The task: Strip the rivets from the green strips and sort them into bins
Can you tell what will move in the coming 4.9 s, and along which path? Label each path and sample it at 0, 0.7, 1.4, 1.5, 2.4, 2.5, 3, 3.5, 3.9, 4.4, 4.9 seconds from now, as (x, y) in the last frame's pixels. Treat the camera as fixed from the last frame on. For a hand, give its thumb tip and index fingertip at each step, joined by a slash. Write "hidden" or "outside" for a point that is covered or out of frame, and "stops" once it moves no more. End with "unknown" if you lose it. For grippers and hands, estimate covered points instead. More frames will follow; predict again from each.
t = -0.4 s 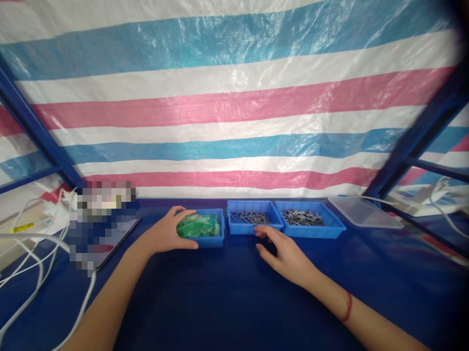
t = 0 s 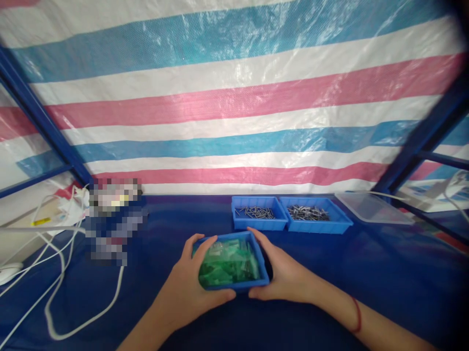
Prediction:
blue plastic bin: (233, 261) (280, 239) (287, 241) (287, 241) (343, 215) (345, 213) (227, 194) (207, 209) stops
bunch of green plastic packets: (229, 262) (259, 244) (261, 275) (262, 277) (279, 262) (282, 263) (273, 265) (273, 265) (266, 263) (254, 260) (256, 262)
left hand: (228, 292)/(215, 239) (275, 285)/(247, 216) (262, 260)/(261, 242) (263, 263)/(259, 240) (297, 310)/(294, 271) (302, 309)/(287, 250) (210, 216)/(222, 211) (199, 218)/(206, 214) (248, 290)/(255, 245) (263, 284)/(256, 244) (265, 285)/(261, 244)
right hand: (254, 303)/(249, 229) (275, 254)/(279, 208) (284, 258)/(282, 206) (285, 259)/(280, 207) (328, 230)/(351, 173) (336, 233)/(368, 171) (313, 233)/(324, 185) (285, 232)/(279, 216) (288, 268)/(284, 237) (263, 267)/(258, 245) (262, 261)/(254, 232)

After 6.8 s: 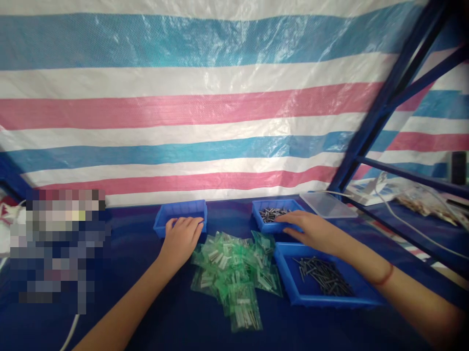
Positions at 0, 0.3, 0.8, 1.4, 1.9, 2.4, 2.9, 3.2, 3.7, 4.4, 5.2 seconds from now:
blue plastic bin: (325, 275) (325, 275) (319, 272) (297, 242) (228, 232) (227, 227) (224, 219) (223, 216) (243, 176) (227, 207) (228, 211)
bunch of dark metal rivets: (322, 275) (322, 275) (318, 272) (277, 252) (261, 255) (245, 257) (230, 259) (232, 257) stops
left hand: (202, 225)/(204, 223) (201, 224)/(204, 221) (239, 300)/(236, 245) (242, 289)/(232, 238) (243, 292)/(247, 257) (242, 289)/(244, 261) (243, 289)/(250, 269) (243, 289)/(252, 267) (244, 289)/(251, 266) (240, 284)/(250, 266) (241, 280)/(246, 258)
right hand: (288, 229)/(277, 224) (278, 223)/(271, 224) (342, 269)/(345, 267) (321, 217)/(317, 207) (233, 221)/(219, 205) (226, 224)/(213, 211) (222, 225)/(211, 213) (219, 222)/(210, 211) (257, 163)/(256, 149) (246, 198)/(248, 201) (242, 219)/(238, 219)

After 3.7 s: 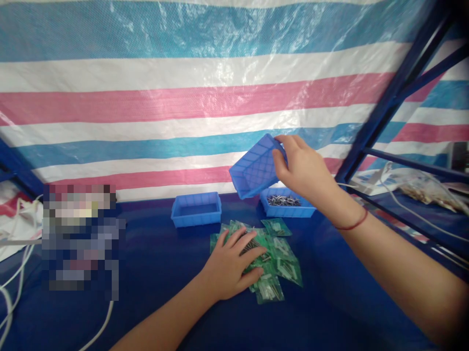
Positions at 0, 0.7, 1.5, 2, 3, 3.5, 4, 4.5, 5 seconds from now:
blue plastic bin: (258, 167) (237, 199) (240, 202) stops
blue plastic bin: (287, 203) (287, 203) (287, 203) (287, 203) (287, 203) (298, 195) (297, 196) (297, 199) (296, 212)
bunch of silver metal rivets: (284, 201) (284, 201) (284, 201) (284, 201) (284, 201) (288, 196) (291, 197) (283, 204) (264, 220)
left hand: (263, 272)/(267, 253) (259, 268)/(266, 253) (259, 265)/(261, 245) (213, 217)/(214, 212) (224, 212)/(224, 209) (225, 214)/(226, 201) (279, 293)/(273, 244) (276, 280)/(251, 215) (280, 283)/(264, 230)
right hand: (275, 153)/(272, 139) (256, 189)/(257, 193) (253, 210)/(249, 210) (259, 218)/(249, 208) (277, 210)/(266, 206) (289, 204)/(284, 199) (314, 194)/(311, 198) unknown

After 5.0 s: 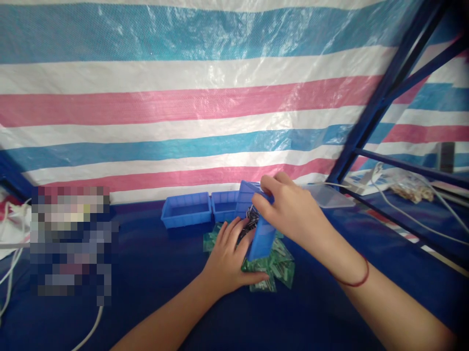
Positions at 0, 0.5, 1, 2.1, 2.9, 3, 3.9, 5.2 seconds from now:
blue plastic bin: (258, 220) (251, 221) (250, 220) (275, 218) (286, 170) (287, 180) (276, 200) (283, 198)
bunch of silver metal rivets: (249, 223) (240, 234) (237, 241) (247, 242) (247, 236) stops
left hand: (270, 284)/(256, 231) (268, 277)/(252, 230) (264, 266)/(245, 223) (260, 263)/(256, 236) (254, 252)/(249, 229) (254, 252)/(250, 230) (252, 250)/(249, 232) (204, 213)/(205, 215)
right hand: (260, 195)/(266, 198) (248, 197)/(251, 196) (247, 196)/(249, 193) (261, 188)/(266, 184) (314, 159)/(315, 152) (312, 173)/(311, 171) (299, 197)/(295, 196) (257, 213)/(244, 208)

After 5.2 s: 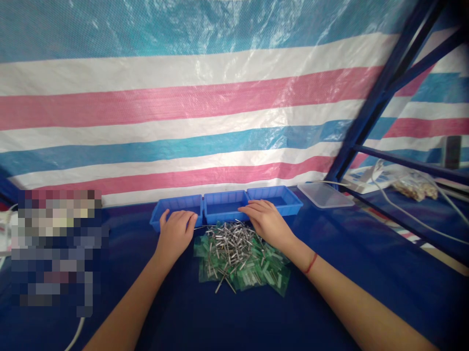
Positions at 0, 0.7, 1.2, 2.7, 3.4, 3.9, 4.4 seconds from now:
bunch of silver metal rivets: (231, 247) (230, 245) (234, 248) (226, 262) stops
small green plastic packet: hidden hidden hidden (268, 228) (268, 226) (254, 231) (227, 234)
left hand: (195, 216)/(197, 218) (233, 265)/(228, 234) (237, 273)/(234, 239) (244, 286)/(242, 245) (262, 307)/(270, 281) (228, 251)/(229, 229) (219, 239)/(217, 250)
right hand: (249, 216)/(237, 210) (236, 253)/(229, 229) (243, 247)/(235, 230) (277, 224)/(277, 230) (280, 225)/(282, 232) (270, 222)/(272, 228) (240, 226)/(242, 233)

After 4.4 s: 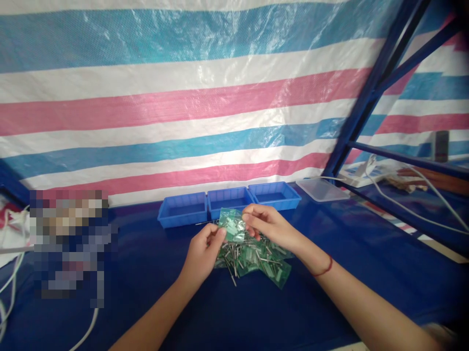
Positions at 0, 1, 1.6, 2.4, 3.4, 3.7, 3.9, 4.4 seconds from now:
small green plastic packet: (232, 225) (228, 225) (175, 206) hidden hidden (182, 210) stops
small green plastic packet: hidden hidden (209, 242) (209, 242) (200, 220) (222, 224) (223, 222) (227, 223)
left hand: (224, 231)/(223, 241) (219, 230)/(218, 219) (168, 206)/(167, 203) (196, 217)/(195, 222) (195, 216)/(193, 205) (211, 221)/(210, 216) (215, 223)/(211, 221) (218, 227)/(220, 222)
right hand: (244, 217)/(246, 224) (237, 224)/(233, 212) (255, 210)/(250, 200) (268, 241)/(271, 233) (247, 224)/(249, 228) (235, 235)/(240, 244) (236, 231)/(239, 239) (241, 227)/(235, 228)

